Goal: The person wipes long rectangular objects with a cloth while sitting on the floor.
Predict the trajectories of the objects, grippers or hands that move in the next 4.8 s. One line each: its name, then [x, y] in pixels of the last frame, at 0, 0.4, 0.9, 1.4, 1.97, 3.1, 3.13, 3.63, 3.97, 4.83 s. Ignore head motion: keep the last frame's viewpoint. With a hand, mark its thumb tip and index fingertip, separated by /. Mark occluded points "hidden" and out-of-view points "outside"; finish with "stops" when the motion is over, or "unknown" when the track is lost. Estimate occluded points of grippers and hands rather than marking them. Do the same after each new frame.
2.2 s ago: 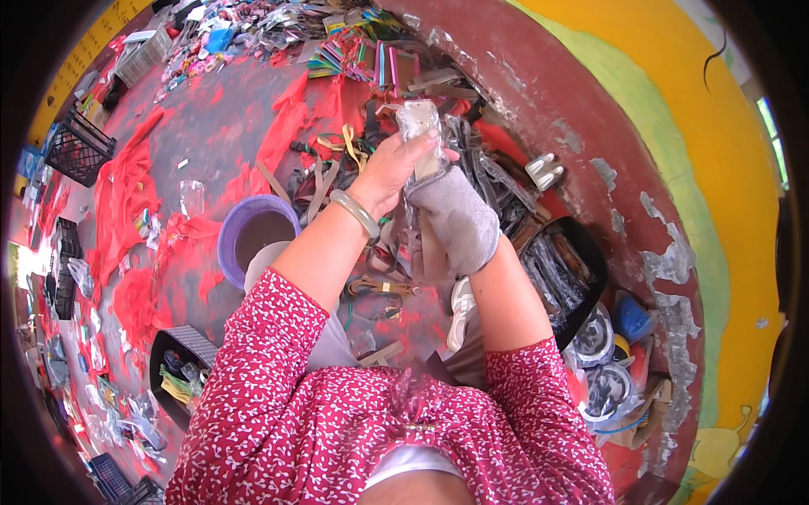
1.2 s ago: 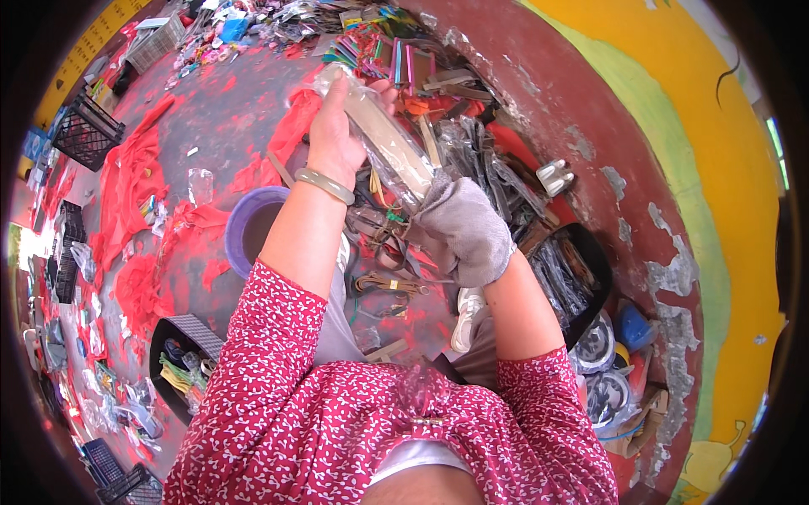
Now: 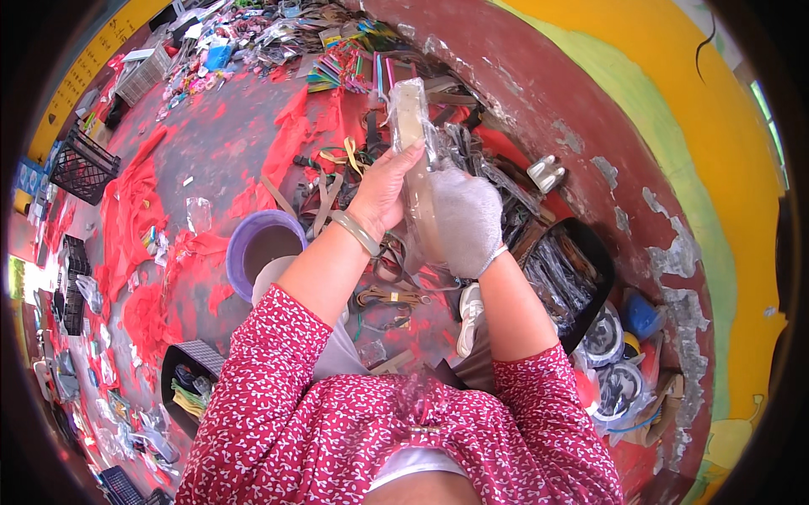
gray cloth: [465, 221] [473, 220] [483, 216] [478, 219] [499, 193] [513, 203] [516, 204] [528, 201] [529, 205] [535, 200]
beige belt in clear plastic sleeve: [415, 158] [433, 164] [394, 149] [402, 168] [425, 164] [461, 230] [460, 230] [457, 226] [460, 231] [447, 235]
left hand: [417, 142]/[430, 143] [437, 161]/[442, 150] [384, 128]/[389, 122] [388, 134]/[395, 131] [431, 161]/[435, 148] [466, 234]/[469, 219] [465, 235]/[468, 219] [466, 236]/[475, 222] [470, 241]/[478, 224] [445, 239]/[455, 226]
right hand: [425, 218]/[434, 202] [442, 191]/[443, 176] [449, 214]/[449, 183] [448, 232]/[453, 190] [499, 180]/[517, 165] [501, 157]/[498, 152] [508, 156]/[504, 154] [520, 157]/[508, 153] [531, 155]/[518, 157] [512, 181]/[505, 154]

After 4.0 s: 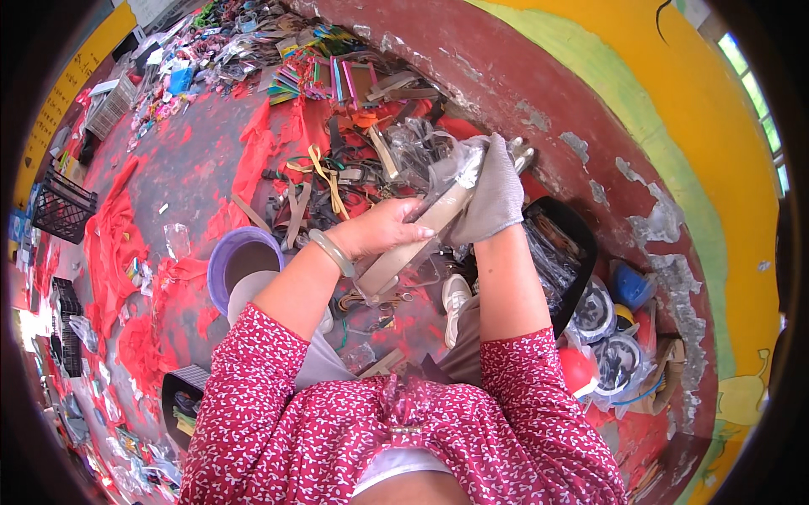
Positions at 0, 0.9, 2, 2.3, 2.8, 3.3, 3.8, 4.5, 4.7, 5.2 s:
gray cloth: [490, 189] [494, 184] [495, 173] [442, 181] [463, 176] [511, 157] [467, 184] [489, 150] [497, 163] [512, 172]
beige belt in clear plastic sleeve: [422, 225] [408, 230] [393, 206] [392, 220] [405, 231] [423, 214] [416, 194] [422, 208] [425, 212] [408, 184]
left hand: [434, 233]/[442, 215] [408, 235]/[419, 221] [396, 217]/[401, 201] [403, 226]/[406, 214] [416, 218]/[424, 226] [424, 204]/[440, 212] [426, 194]/[427, 183] [428, 197]/[444, 195] [428, 197]/[441, 192] [407, 176]/[415, 169]
right hand: [486, 138]/[472, 142] [467, 167]/[458, 141] [480, 161]/[480, 149] [448, 150]/[453, 145] [477, 138]/[470, 129] [523, 138]/[504, 118] [468, 133]/[453, 121] [490, 135]/[490, 124] [506, 138]/[502, 123] [544, 139]/[524, 133]

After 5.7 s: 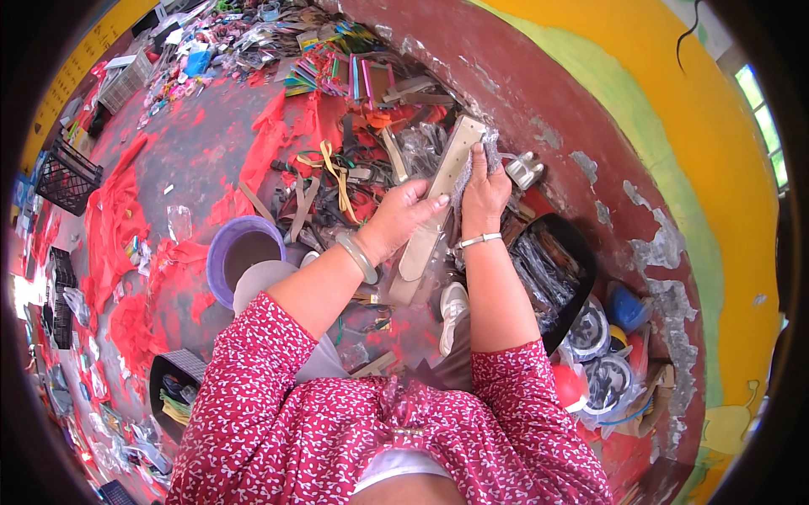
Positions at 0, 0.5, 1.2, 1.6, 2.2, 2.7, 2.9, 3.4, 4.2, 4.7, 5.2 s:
gray cloth: [480, 162] [477, 174] [469, 193] [438, 183] [397, 227] [397, 266] [422, 257] [429, 174] [392, 190] [395, 205] [399, 202]
beige belt in clear plastic sleeve: [437, 205] [432, 201] [419, 180] [415, 202] [366, 197] [315, 176] [287, 165] [398, 203] [565, 227] [540, 267] [543, 259]
left hand: [446, 198]/[450, 196] [436, 188]/[440, 186] [421, 168]/[419, 170] [414, 143]/[421, 142] [342, 109]/[364, 114] [256, 107]/[283, 103] [225, 110]/[254, 103] [408, 151]/[411, 146] [387, 141]/[401, 158] [390, 168]/[391, 186] [398, 183]/[399, 196]
right hand: [478, 143]/[471, 148] [497, 140]/[477, 141] [475, 150]/[464, 142] [420, 175]/[421, 160] [376, 231]/[389, 221] [388, 260]/[396, 249] [425, 236]/[429, 229] [445, 147]/[419, 147] [563, 255]/[571, 243] [546, 278]/[547, 272] [537, 272]/[539, 269]

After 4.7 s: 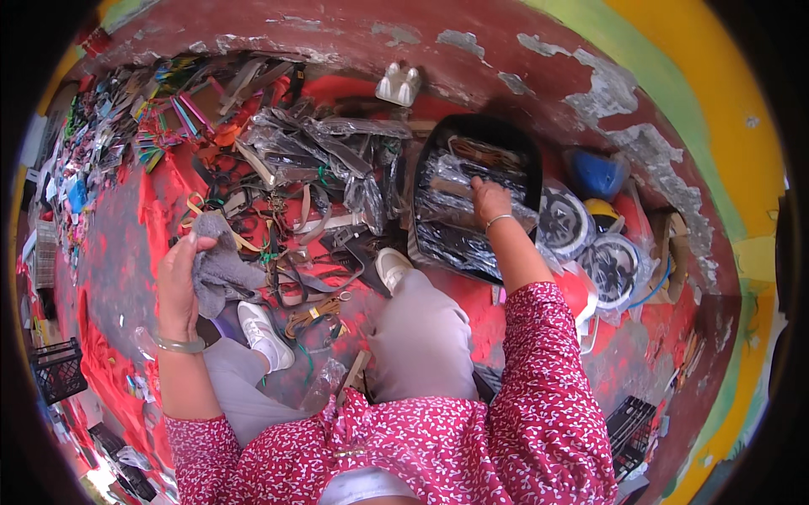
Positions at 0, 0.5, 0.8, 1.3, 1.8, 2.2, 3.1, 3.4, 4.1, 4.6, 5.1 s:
gray cloth: [222, 263] [224, 258] [228, 259] [190, 274] [442, 181] [317, 187] [335, 207] [332, 215] [271, 185] [220, 238] [234, 231]
brown belt in clear plastic sleeve: hidden hidden hidden hidden [249, 287] [249, 287] [261, 269] [242, 260] [86, 277] [104, 217] [160, 215]
left hand: [190, 237]/[210, 246] [208, 243]/[222, 249] [196, 245]/[206, 225] [156, 274]/[150, 238] [141, 271]/[146, 262] [249, 276]/[250, 270] [265, 279]/[260, 263] [248, 263]/[244, 250] [130, 262]/[139, 237] [179, 246]/[176, 212] [240, 267]/[222, 214]
right hand: [480, 194]/[478, 187] [469, 188]/[471, 183] [369, 184]/[366, 172] [210, 246]/[229, 243] [420, 89]/[316, 90] [347, 84]/[285, 102] [358, 135]/[331, 135] [357, 137]/[329, 136] [308, 115]/[259, 109] [203, 208]/[191, 204] [216, 218]/[211, 212]

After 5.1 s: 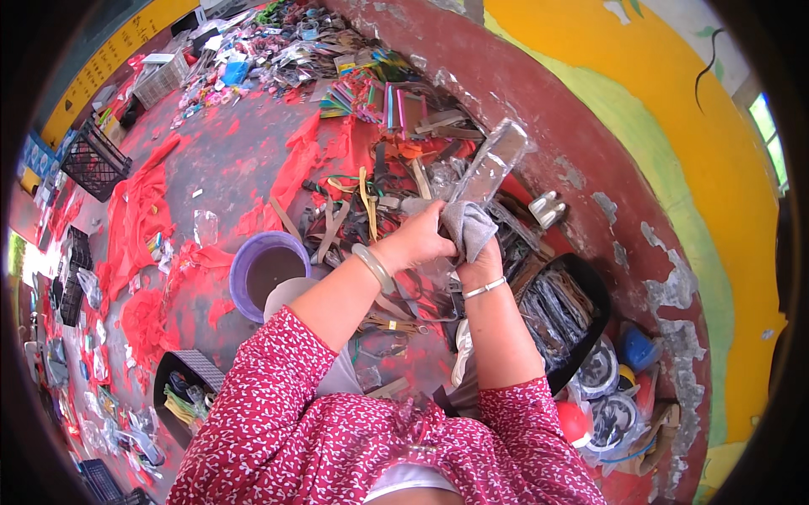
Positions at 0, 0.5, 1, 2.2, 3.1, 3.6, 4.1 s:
gray cloth: [468, 227] [512, 222] [541, 216] [565, 222] [551, 227] [543, 231] [537, 231]
brown belt in clear plastic sleeve: [480, 183] [499, 234] [492, 257] [509, 254] [496, 241] [497, 254] [494, 232]
left hand: [455, 250]/[457, 210] [462, 285]/[469, 249] [455, 296]/[472, 261] [460, 296]/[481, 265] [467, 258]/[489, 252] [478, 282]/[478, 260] [477, 258]/[482, 246]
right hand: [466, 211]/[459, 204] [530, 200]/[522, 188] [560, 196]/[556, 188] [585, 206]/[573, 192] [573, 199]/[548, 180] [539, 189]/[529, 179] [515, 210]/[517, 203]

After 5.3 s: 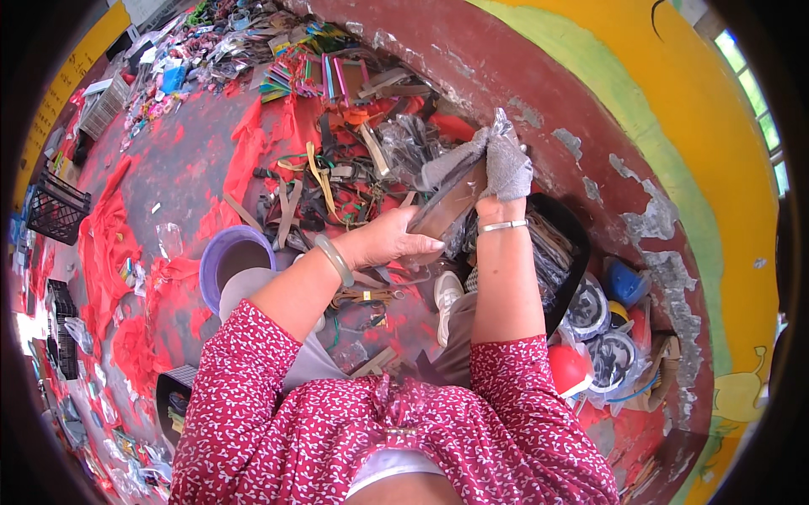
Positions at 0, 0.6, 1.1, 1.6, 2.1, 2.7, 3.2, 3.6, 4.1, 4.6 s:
gray cloth: [496, 162] [424, 188] [399, 209] [389, 221] [402, 214] [394, 219] [420, 205] [418, 187] [399, 196] [461, 154]
brown belt in clear plastic sleeve: [453, 199] [425, 144] [372, 166] [314, 157] [333, 153] [305, 150] [334, 150] [326, 156] [348, 138] [343, 128]
left hand: [439, 245]/[440, 228] [422, 210]/[424, 185] [384, 135]/[399, 147] [302, 110]/[318, 118] [335, 124]/[349, 136] [275, 110]/[288, 119] [313, 112]/[331, 122] [309, 112]/[332, 120] [369, 143]/[377, 139] [361, 140]/[360, 126]
right hand: [485, 130]/[484, 114] [421, 155]/[410, 155] [377, 191]/[368, 170] [356, 223]/[350, 186] [373, 179]/[368, 177] [368, 194]/[369, 184] [402, 163]/[393, 166] [414, 160]/[387, 160] [404, 161]/[408, 182] [499, 131]/[464, 126]

